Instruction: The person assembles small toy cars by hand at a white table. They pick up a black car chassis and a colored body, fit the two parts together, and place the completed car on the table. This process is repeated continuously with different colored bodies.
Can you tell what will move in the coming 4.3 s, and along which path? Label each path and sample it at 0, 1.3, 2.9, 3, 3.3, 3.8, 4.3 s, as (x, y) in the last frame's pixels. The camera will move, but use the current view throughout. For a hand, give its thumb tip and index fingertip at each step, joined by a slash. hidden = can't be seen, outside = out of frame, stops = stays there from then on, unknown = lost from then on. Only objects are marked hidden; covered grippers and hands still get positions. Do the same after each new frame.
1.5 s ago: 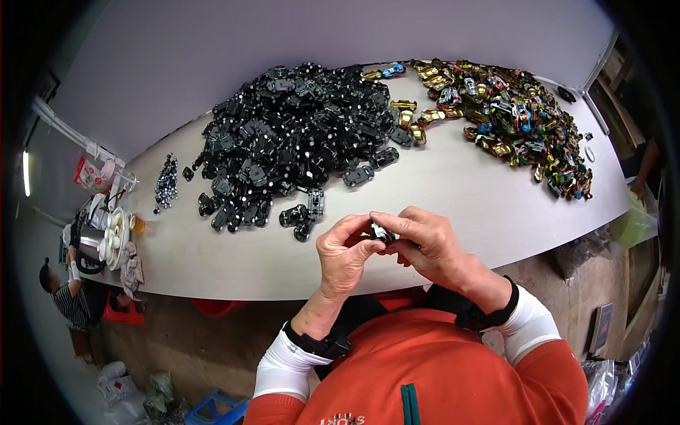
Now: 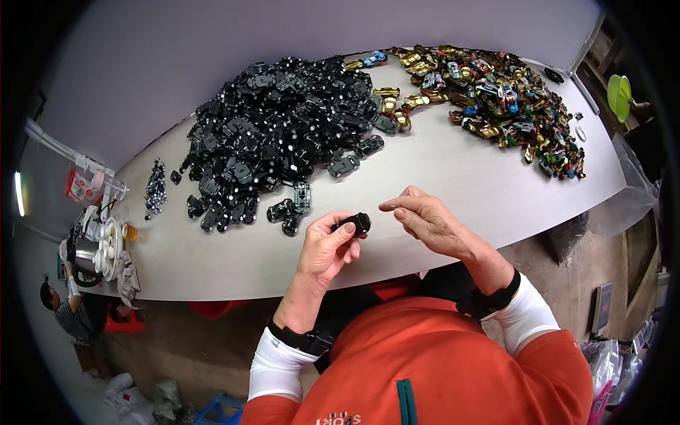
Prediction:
black toy car with white-trimmed body: (354, 224) (369, 221) (378, 245) (378, 244) (377, 245) (378, 247) (378, 300)
small dark-handled screwdriver: (395, 210) (394, 223) hidden hidden (397, 249) (431, 229) (458, 212)
left hand: (351, 224)/(356, 215) (370, 219)/(369, 214) (381, 245)/(386, 248) (382, 246)/(386, 249) (381, 250)/(384, 252) (381, 250)/(384, 253) (381, 297)/(382, 303)
right hand: (394, 217)/(384, 210) (389, 224)/(385, 223) (391, 238)/(390, 236) (392, 238)/(390, 237) (391, 245)/(392, 246) (391, 242)/(390, 244) (459, 193)/(453, 195)

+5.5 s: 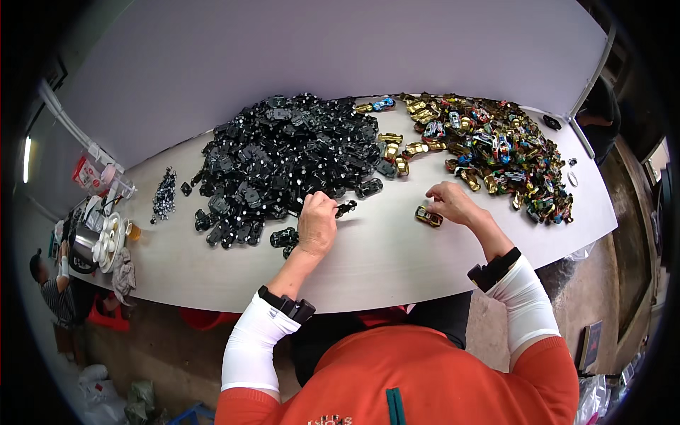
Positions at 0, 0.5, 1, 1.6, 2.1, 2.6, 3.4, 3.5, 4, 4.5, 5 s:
small dark-handled screwdriver: hidden hidden hidden (395, 234) (393, 242) (393, 242) (395, 242) (395, 241) (391, 252) (384, 259) (386, 251)
gold and black car body: (428, 217) (428, 217) (423, 208) (380, 229) (369, 234) (363, 245) (366, 251) (365, 245) (355, 250) (361, 249) (358, 242)
black car chassis: (343, 208) (364, 236) (360, 240) (353, 239) (359, 239) (359, 247) (360, 252) (361, 248) (354, 250) (362, 250) (359, 242)
left hand: (333, 210)/(334, 210) (355, 240)/(352, 221) (347, 241)/(351, 223) (345, 241)/(348, 222) (361, 248)/(357, 226) (368, 257)/(363, 236) (375, 267)/(372, 236) (375, 262)/(372, 232) (348, 242)/(351, 241) (354, 243)/(351, 241) (355, 234)/(347, 237)
right hand: (428, 206)/(427, 199) (373, 228)/(374, 233) (421, 214)/(429, 204) (374, 245)/(380, 235) (370, 252)/(381, 236) (369, 263)/(366, 244) (377, 257)/(371, 241) (376, 249)/(376, 230) (389, 252)/(378, 249) (380, 259)/(381, 259) (382, 254)/(379, 253)

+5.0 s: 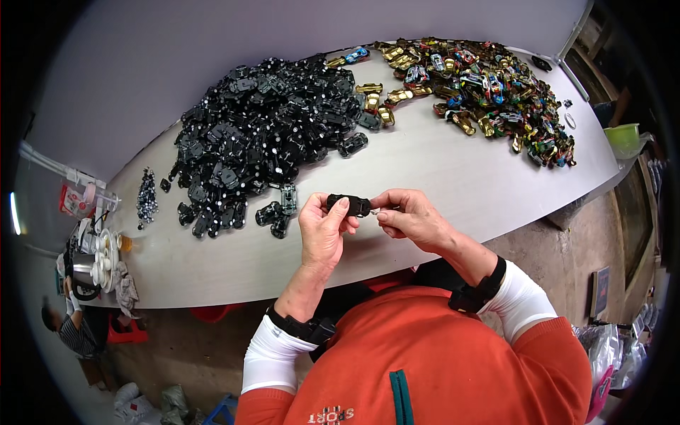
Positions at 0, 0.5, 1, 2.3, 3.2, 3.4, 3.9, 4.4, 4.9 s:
small dark-handled screwdriver: (382, 211) (388, 216) (388, 228) hidden hidden hidden hidden hidden (404, 207)
gold and black car body: (350, 205) (350, 206) (362, 224) hidden hidden hidden hidden hidden hidden
black car chassis: (350, 206) (350, 208) (361, 225) hidden hidden hidden hidden hidden hidden
green and gold car body: (462, 122) (462, 122) (462, 122) (462, 122) (426, 172) (431, 173) (439, 169) (431, 164) (386, 207)
black car chassis: (353, 143) (353, 143) (353, 143) (353, 143) (355, 138) (367, 158) (376, 204) (359, 214) (350, 219)
left hand: (346, 197)/(337, 202) (350, 202)/(353, 191) (366, 222)/(371, 217) (375, 274)/(374, 269) (356, 151)/(349, 147) (359, 165)/(354, 153) (378, 214)/(368, 193) (354, 216)/(353, 194) (345, 222)/(345, 196)
right hand: (378, 215)/(375, 214) (383, 218)/(380, 219) (383, 222)/(380, 223) (451, 171)/(451, 168) (434, 176)/(435, 174) (442, 175)/(442, 168) (390, 200)/(390, 199) (426, 168)/(433, 157) (387, 214)/(388, 204)

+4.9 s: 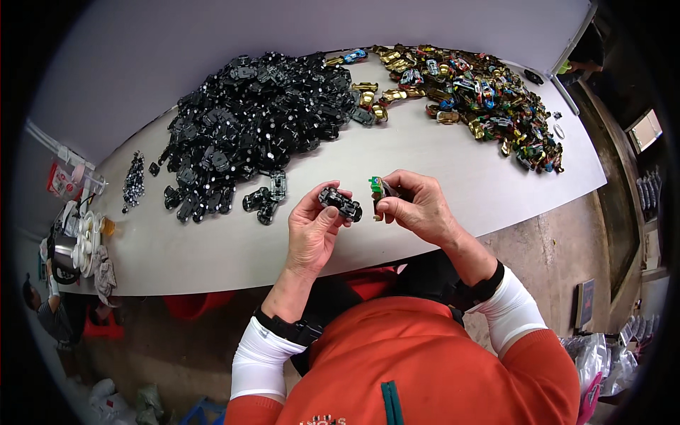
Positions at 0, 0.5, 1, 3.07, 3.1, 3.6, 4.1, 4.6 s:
small dark-handled screwdriver: (395, 194) (394, 202) hidden hidden hidden (395, 231) (398, 239) (401, 247)
green and gold car body: (378, 189) (371, 198) (357, 206) (358, 197) (357, 193) (376, 225) (377, 229) (383, 272)
black car chassis: (340, 204) (352, 209) (356, 212) (358, 201) (357, 198) (370, 230) (371, 232) (380, 276)
left hand: (335, 206)/(336, 183) (350, 213)/(349, 188) (361, 225)/(356, 198) (357, 195)/(354, 191) (355, 192)/(355, 188) (369, 233)/(377, 229) (373, 235)/(380, 231) (378, 279)/(384, 276)
right hand: (378, 200)/(379, 191) (372, 212)/(375, 201) (369, 228)/(358, 196) (378, 211)/(376, 213) (377, 214)/(374, 216) (392, 228)/(385, 228) (386, 227)/(385, 231) (402, 236)/(395, 242)

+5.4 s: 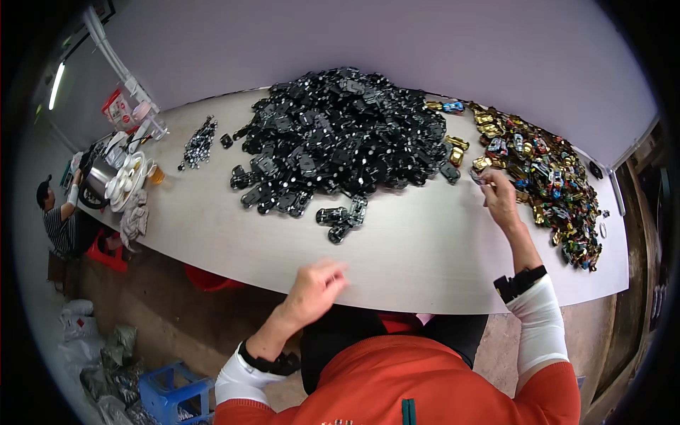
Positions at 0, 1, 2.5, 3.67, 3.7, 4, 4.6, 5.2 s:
white, blue and purple car body: (478, 176) (483, 235) (453, 259) (446, 273) (445, 274) (438, 278) (443, 286) (416, 266)
black car chassis: (331, 217) (420, 259) (417, 264) (409, 265) (409, 265) (418, 272) (423, 282) (400, 261)
left hand: (343, 280)/(345, 268) (417, 270)/(419, 251) (410, 277)/(422, 254) (418, 281)/(420, 257) (420, 282)/(421, 257) (424, 288)/(426, 264) (434, 290)/(436, 268) (405, 255)/(404, 251)
right hand: (483, 186)/(484, 182) (445, 261)/(442, 264) (447, 270)/(437, 255) (435, 285)/(440, 264) (434, 285)/(439, 263) (432, 289)/(437, 262) (436, 296)/(436, 265) (434, 278)/(422, 273)

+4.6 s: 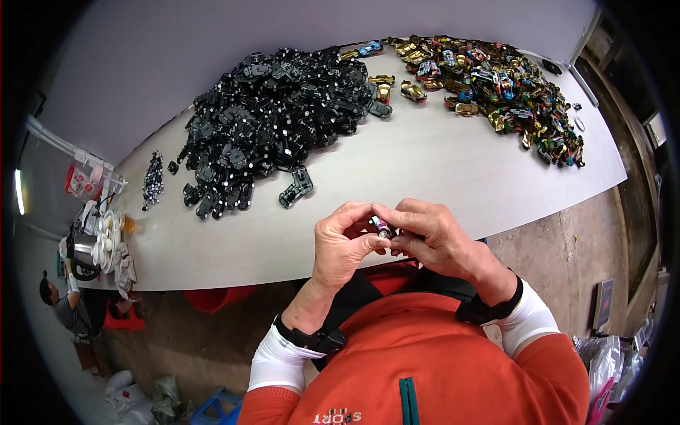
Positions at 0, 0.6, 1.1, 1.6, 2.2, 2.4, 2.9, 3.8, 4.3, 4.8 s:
small dark-handled screwdriver: hidden (391, 223) (393, 227) (396, 221) (418, 219) (404, 236) (406, 240) (431, 216) (443, 204) hidden
white, blue and purple car body: (382, 227) (363, 215) (367, 218) (364, 211) (363, 214) (375, 225) (379, 230) (379, 226) (392, 283) hidden
black car chassis: (380, 229) (360, 217) (364, 220) (361, 211) (361, 218) (370, 229) (374, 234) (373, 228) (387, 285) hidden
left hand: (388, 235)/(383, 211) (354, 208)/(354, 205) (361, 210)/(359, 207) (361, 203)/(355, 203) (368, 219)/(371, 212) (372, 237)/(380, 229) (376, 240)/(386, 229) (377, 235)/(383, 224) (387, 289)/(395, 279) (372, 292)/(372, 275)
right hand: (394, 241)/(373, 207) (391, 222)/(378, 221) (389, 224)/(389, 224) (391, 222)/(385, 220) (407, 216)/(395, 213) (400, 232)/(388, 230) (397, 235)/(395, 236) (393, 226)/(394, 228) (434, 186)/(431, 188) (393, 112)/(402, 113)

